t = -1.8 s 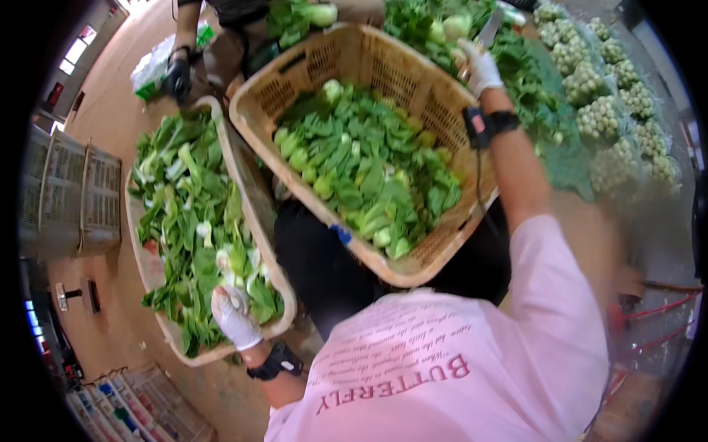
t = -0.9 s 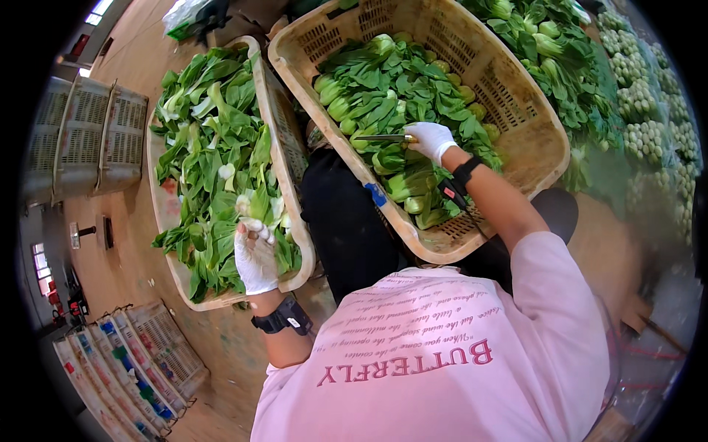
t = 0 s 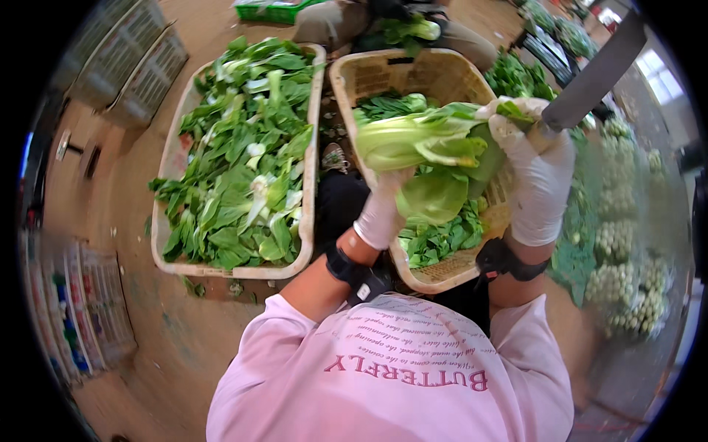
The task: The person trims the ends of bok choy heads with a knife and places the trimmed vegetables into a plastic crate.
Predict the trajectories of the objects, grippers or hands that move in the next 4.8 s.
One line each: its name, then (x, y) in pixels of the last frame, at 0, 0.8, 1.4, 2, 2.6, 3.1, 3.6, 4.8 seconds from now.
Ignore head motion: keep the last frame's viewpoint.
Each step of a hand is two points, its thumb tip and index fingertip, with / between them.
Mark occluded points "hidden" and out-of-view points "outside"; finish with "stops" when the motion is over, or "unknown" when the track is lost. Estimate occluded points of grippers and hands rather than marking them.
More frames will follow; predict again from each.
kitchen knife with wooden handle: (581, 94) (218, 217) (254, 142) (225, 183) (257, 136) (260, 144) (297, 171) (306, 91)
bok choy head: (431, 146) (233, 228) (211, 245) (260, 247) (270, 209) (221, 184) (197, 203) (222, 211)
left hand: (401, 181)/(408, 148) (240, 215)/(214, 203) (174, 228)/(175, 210) (225, 235)/(227, 215) (212, 216)/(190, 188) (227, 213)/(271, 202) (229, 209)/(222, 201) (251, 231)/(230, 230)
right hand: (494, 117)/(506, 99) (257, 209)/(243, 196) (251, 162)/(256, 150) (244, 223)/(234, 205) (269, 157)/(243, 175) (254, 204)/(248, 154) (284, 152)/(280, 164) (295, 143)/(294, 131)

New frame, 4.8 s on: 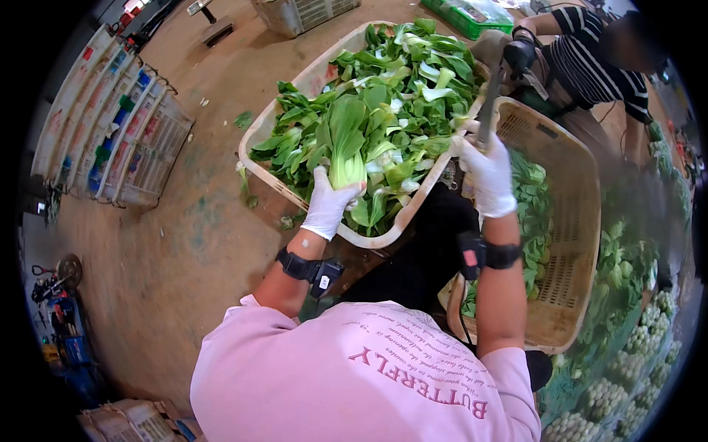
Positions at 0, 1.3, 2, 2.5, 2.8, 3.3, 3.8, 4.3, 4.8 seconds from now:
kitchen knife with wooden handle: (489, 108) (473, 82) (475, 127) (422, 165) (399, 169) (460, 171) (479, 180) (494, 188) (461, 189)
bok choy head: (346, 149) (358, 157) (343, 132) (395, 139) (365, 142) (408, 140) (460, 193) (455, 192) (439, 195)
left hand: (361, 183)/(341, 169) (368, 197)/(339, 175) (323, 168)/(368, 153) (361, 156)/(358, 146) (349, 157)/(349, 150) (310, 148)/(317, 136) (455, 167)/(451, 158) (446, 232)/(459, 153) (440, 223)/(438, 145)
right hand: (455, 141)/(457, 131) (450, 92)/(453, 89) (448, 125)/(455, 122) (389, 181)/(405, 161) (379, 196)/(396, 168) (427, 207)/(436, 172) (467, 235)/(493, 199) (461, 217)/(477, 195) (451, 213)/(467, 192)

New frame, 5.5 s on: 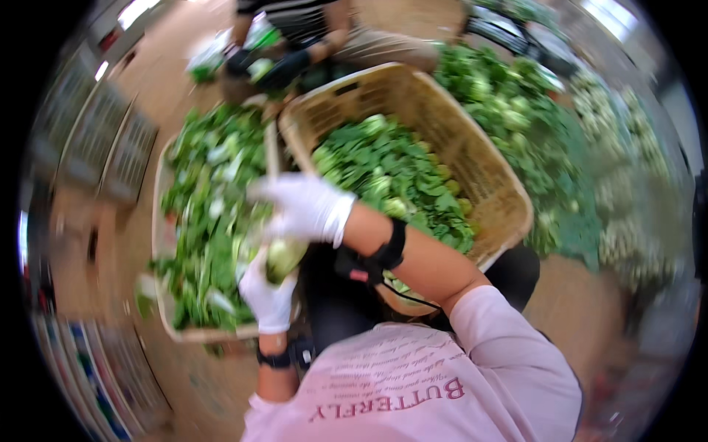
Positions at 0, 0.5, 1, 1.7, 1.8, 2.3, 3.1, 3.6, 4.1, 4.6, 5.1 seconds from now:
kitchen knife with wooden handle: (456, 144) (517, 115) (377, 221) (394, 207) (423, 186) (401, 162) (230, 267) (209, 273) (205, 228) (221, 170) (223, 228)
bok choy head: (277, 249) (487, 85) hidden hidden hidden hidden hidden hidden hidden hidden hidden
bok choy head: hidden hidden (393, 253) (410, 232) (415, 220) (276, 224) (226, 280) (210, 288) (199, 295) (197, 296) (189, 258)
left hand: (296, 268)/(270, 241) (315, 239)/(266, 201) (293, 250)/(318, 211) (302, 245)/(328, 206) (314, 240)/(332, 206) (312, 251)/(245, 205) (242, 278)/(210, 275) (223, 284)/(199, 286) (213, 288)/(184, 285) (208, 299)/(178, 285) (208, 287)/(197, 257)
right hand: (265, 229)/(259, 192) (508, 105)/(502, 105) (392, 243)/(395, 229) (417, 220)/(419, 211) (431, 210)/(438, 200) (384, 202)/(390, 184) (258, 261)/(257, 256) (231, 259)/(231, 256) (221, 251)/(226, 243) (218, 209)/(222, 199) (215, 239)/(220, 242)

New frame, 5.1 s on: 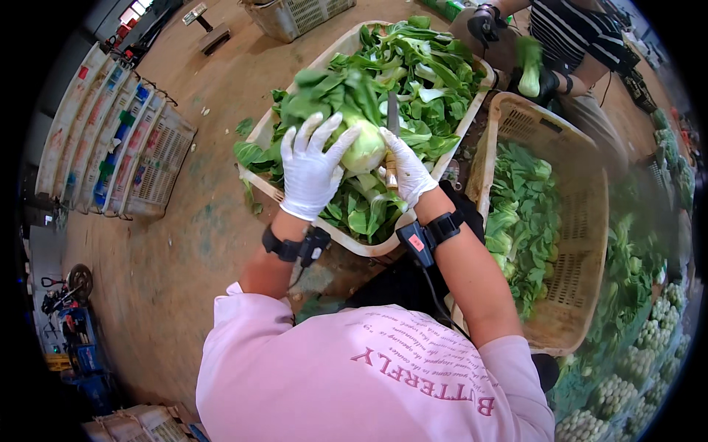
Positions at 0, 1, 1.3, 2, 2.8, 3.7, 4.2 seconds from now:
kitchen knife with wooden handle: (393, 130) (396, 110) (379, 128) (406, 113) (394, 128) (389, 157) (369, 173)
bok choy head: (341, 124) (319, 121) (327, 118) (320, 107) (320, 126) (362, 212) (365, 200)
left hand: (335, 162)/(358, 131) (340, 148)/(349, 135) (346, 154)/(348, 145) (344, 154)/(341, 130) (335, 157)/(340, 134) (332, 184)/(359, 159) (369, 192)/(356, 157)
right hand: (381, 132)/(376, 138) (365, 152)/(381, 129) (365, 154)/(377, 138) (386, 136)/(381, 126) (402, 131)/(380, 133) (403, 184)/(401, 165) (407, 171)/(413, 165)

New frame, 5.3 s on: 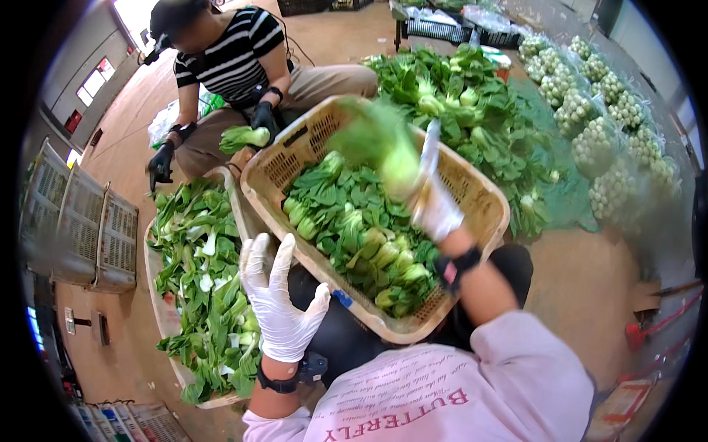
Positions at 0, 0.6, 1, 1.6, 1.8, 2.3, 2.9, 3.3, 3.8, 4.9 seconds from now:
kitchen knife with wooden handle: (428, 158) (401, 208) (391, 226) (356, 202) (255, 207) (215, 345) (223, 292) (196, 291) (213, 280) (260, 290)
bok choy head: hidden (390, 253) (393, 257) (360, 241) (255, 250) (216, 345) (214, 363) (196, 350) (188, 304) (210, 248)
left hand: (330, 282)/(294, 237) (250, 305)/(271, 271) (262, 301)/(286, 269) (295, 300)/(303, 264) (313, 281)/(254, 251) (232, 340)/(204, 335) (227, 357)/(200, 359) (225, 346)/(187, 341) (224, 335)/(189, 323) (235, 336)/(222, 339)
right hand: (419, 164)/(406, 162) (388, 236)/(392, 227) (391, 247)/(398, 239) (371, 231)/(379, 205) (290, 253)/(297, 211) (231, 327)/(219, 327) (243, 279)/(244, 277) (210, 318)/(211, 310) (215, 294)/(215, 293) (235, 254)/(224, 263)

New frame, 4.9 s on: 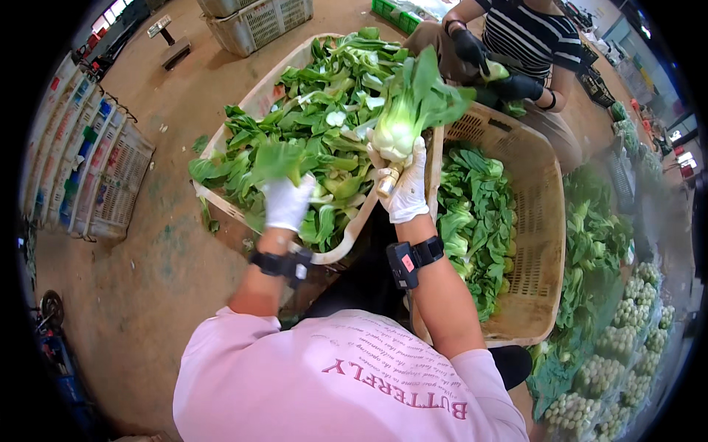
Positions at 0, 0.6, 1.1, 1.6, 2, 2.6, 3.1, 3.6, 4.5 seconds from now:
kitchen knife with wooden handle: (389, 180) (382, 140) (567, 212) (487, 219) (498, 218) (516, 216) (478, 220) (444, 224) (309, 175)
bok choy head: (409, 110) (288, 146) (545, 167) hidden hidden hidden hidden hidden hidden
bok choy head: hidden hidden hidden hidden (444, 248) (466, 233) (431, 245) (435, 246) (314, 175)
left hand: (312, 180)/(295, 168) (305, 166)/(307, 155) (356, 188)/(384, 173) (392, 209)/(426, 200) (397, 206)/(434, 205) (410, 205)/(440, 204) (384, 208)/(418, 201) (385, 207)/(420, 208) (331, 192)/(308, 153)
right hand: (416, 138)/(388, 129) (349, 174)/(358, 162) (543, 205)/(545, 200) (482, 233)/(481, 242) (454, 241)/(457, 252) (503, 224)/(509, 229) (463, 235)/(465, 239) (430, 245)/(444, 240) (344, 189)/(346, 176)

